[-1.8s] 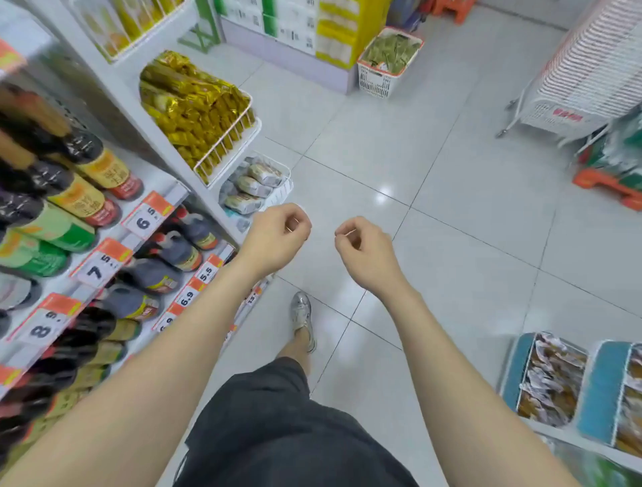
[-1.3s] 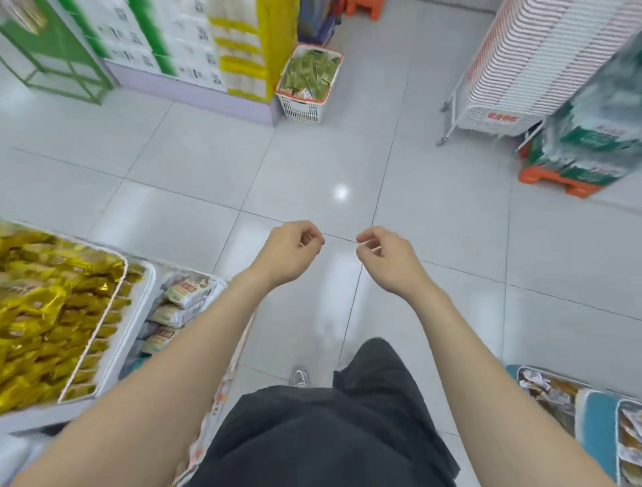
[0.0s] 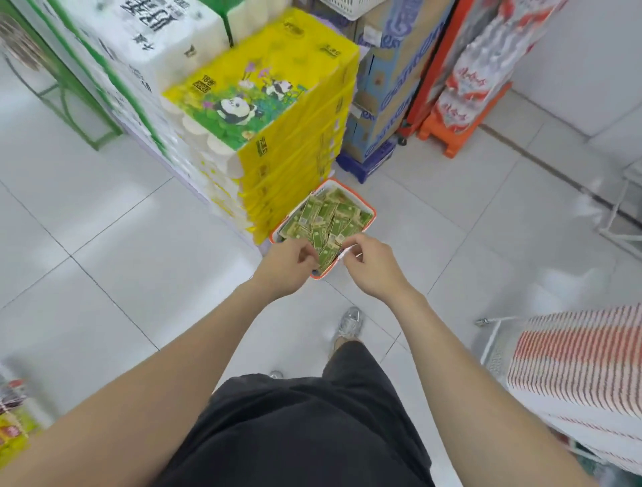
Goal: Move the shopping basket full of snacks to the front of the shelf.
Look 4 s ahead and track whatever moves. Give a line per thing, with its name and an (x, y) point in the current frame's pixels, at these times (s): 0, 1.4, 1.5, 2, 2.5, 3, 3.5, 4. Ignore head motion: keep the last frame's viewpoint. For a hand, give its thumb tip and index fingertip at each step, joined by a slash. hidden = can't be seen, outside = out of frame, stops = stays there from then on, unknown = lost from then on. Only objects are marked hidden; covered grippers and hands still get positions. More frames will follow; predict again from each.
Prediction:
white shopping basket with orange handles: (324, 227) (324, 227) (324, 227) (324, 221) (323, 228) (322, 220) (323, 227) (325, 244)
left hand: (306, 258)/(315, 263) (320, 218)/(323, 216) (322, 219)/(324, 217) (313, 239)/(302, 237) (306, 254)/(298, 248) (311, 222)/(303, 215) (328, 227)/(326, 216) (319, 232)/(322, 234)
right hand: (352, 254)/(342, 250) (347, 205)/(349, 193) (346, 205)/(348, 192) (329, 215)/(327, 206) (317, 235)/(314, 222) (324, 217)/(324, 219) (338, 217)/(333, 226) (333, 226)/(331, 231)

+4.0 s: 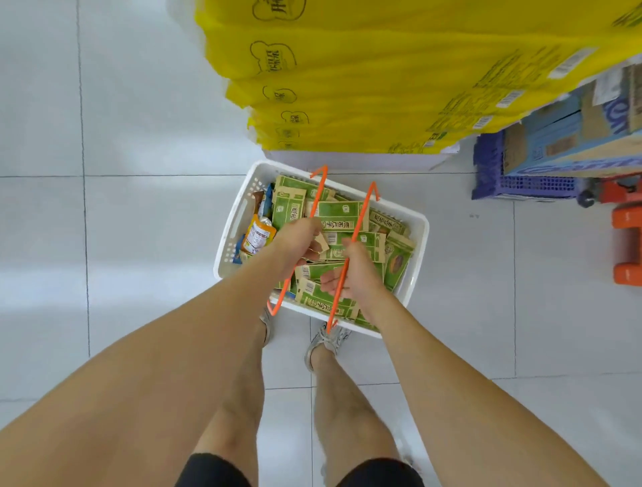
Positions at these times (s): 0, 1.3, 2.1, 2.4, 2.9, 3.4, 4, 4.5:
white shopping basket with orange handles: (321, 247) outside outside outside outside outside outside outside
left hand: (318, 231)/(322, 237) outside unknown
right hand: (346, 243)/(338, 246) outside unknown

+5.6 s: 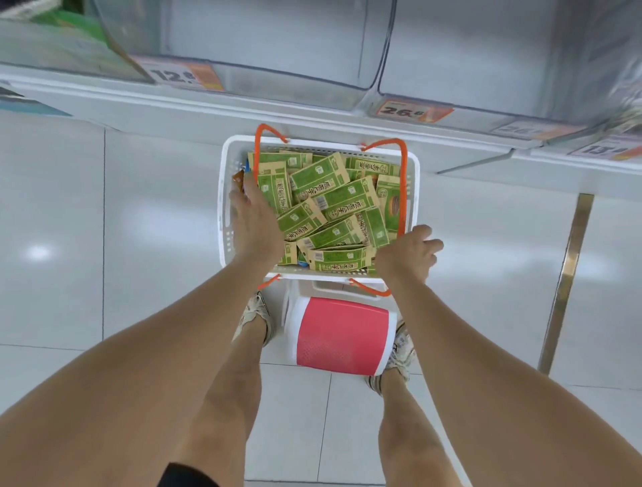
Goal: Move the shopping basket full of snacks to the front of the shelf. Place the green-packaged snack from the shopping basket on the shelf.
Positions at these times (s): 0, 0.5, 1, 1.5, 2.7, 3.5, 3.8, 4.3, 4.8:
white shopping basket with orange handles: (319, 209) (316, 204) (311, 189) stops
green sunflower seed packet: (318, 177) (318, 177) (318, 177) (318, 177) (318, 177) (318, 205) (320, 208) (318, 199) (297, 203)
left hand: (265, 234)/(254, 181) (313, 273)/(321, 269) (339, 319)/(344, 316) unknown
right hand: (393, 261)/(411, 240) (396, 256)/(388, 250) (379, 296)/(370, 281) (344, 219)/(341, 208) (344, 193)/(348, 184) (310, 260)/(310, 218) (318, 249)/(322, 235) (328, 173)/(325, 165) (317, 199)/(300, 193)

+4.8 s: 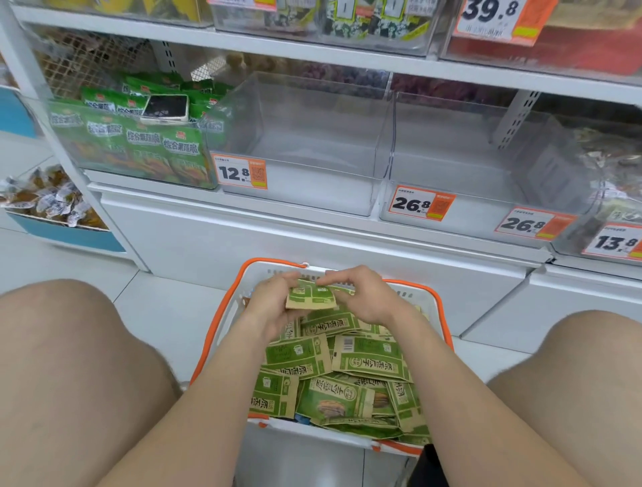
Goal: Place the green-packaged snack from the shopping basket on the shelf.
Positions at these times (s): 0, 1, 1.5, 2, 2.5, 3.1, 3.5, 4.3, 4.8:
green sunflower seed packet: (311, 295) (307, 196) (294, 116) (270, 108) (272, 102) stops
green sunflower seed packet: hidden hidden hidden hidden hidden hidden hidden (311, 278) (307, 244)
left hand: (299, 283)/(303, 280) (288, 158)/(311, 182) (243, 138)/(238, 151) (261, 144)/(246, 162) (260, 145)/(246, 162) (242, 149)/(256, 145) (283, 265)/(298, 271) (290, 321)/(299, 262) (304, 212)/(313, 234)
right hand: (333, 292)/(316, 282) (319, 180)/(321, 177) (305, 105)/(304, 118) (285, 112)/(287, 103) (284, 106)/(298, 97) (283, 124)/(268, 127) (318, 302)/(312, 299) (316, 265)/(305, 262) (331, 213)/(328, 240)

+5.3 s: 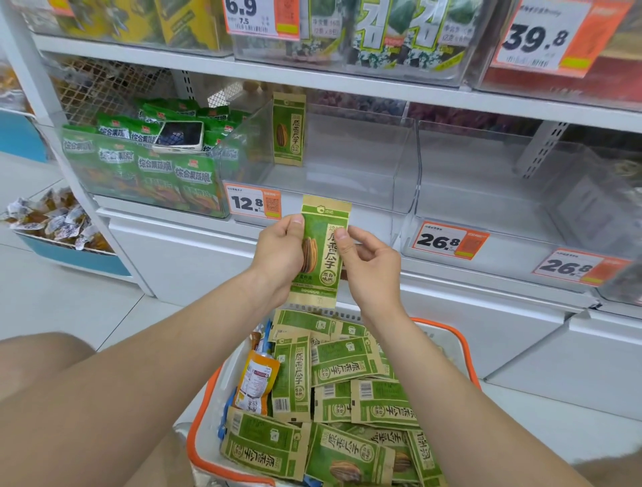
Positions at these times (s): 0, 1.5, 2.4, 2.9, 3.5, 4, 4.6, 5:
green sunflower seed packet: (320, 251) (288, 132) stops
orange snack pouch: (256, 383) (256, 383) (256, 383) (256, 383) (256, 383) (254, 400) (309, 334) (312, 310)
left hand: (295, 218)/(318, 226) (258, 166)/(264, 166) (262, 162)/(256, 162) (276, 288)/(267, 294) (275, 394)/(282, 377) (256, 410)/(271, 379) (296, 300)/(294, 308) (305, 273)/(299, 306)
right hand: (337, 233)/(339, 230) (300, 142)/(305, 132) (298, 150)/(307, 144) (299, 248)/(287, 256) (317, 359)/(305, 369) (327, 361)/(313, 367) (305, 338)/(311, 308) (317, 314)/(324, 317)

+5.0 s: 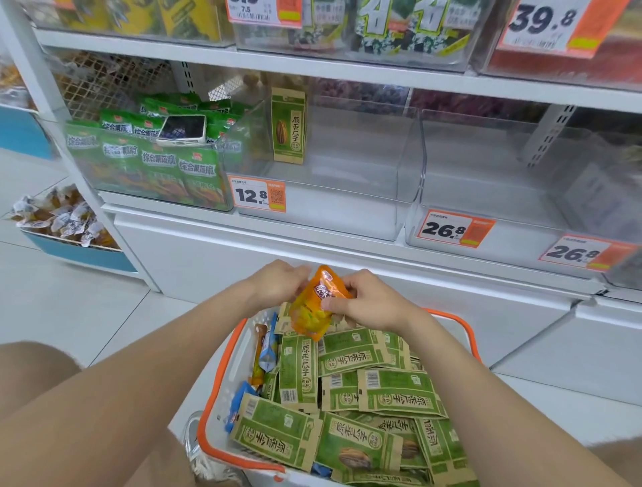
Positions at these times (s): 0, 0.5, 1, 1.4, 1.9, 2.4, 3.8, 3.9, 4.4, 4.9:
orange snack pouch: (317, 301) (329, 291) (333, 280) (344, 272) (433, 174) (450, 172) (445, 150) stops
left hand: (310, 264)/(304, 297) (321, 292)/(329, 281) (335, 295)/(330, 267) (348, 287)/(341, 260) (412, 169)/(412, 168) (427, 175)/(408, 177) (426, 180)/(414, 179) (411, 196)/(407, 190) (376, 332)/(371, 336) (413, 422)/(418, 376)
right hand: (323, 304)/(330, 308) (334, 279)/(338, 291) (345, 250)/(331, 261) (353, 238)/(351, 250) (456, 145)/(444, 159) (473, 157)/(470, 161) (455, 166)/(459, 170) (463, 167)/(465, 171) (421, 308)/(419, 307) (421, 351)/(431, 362)

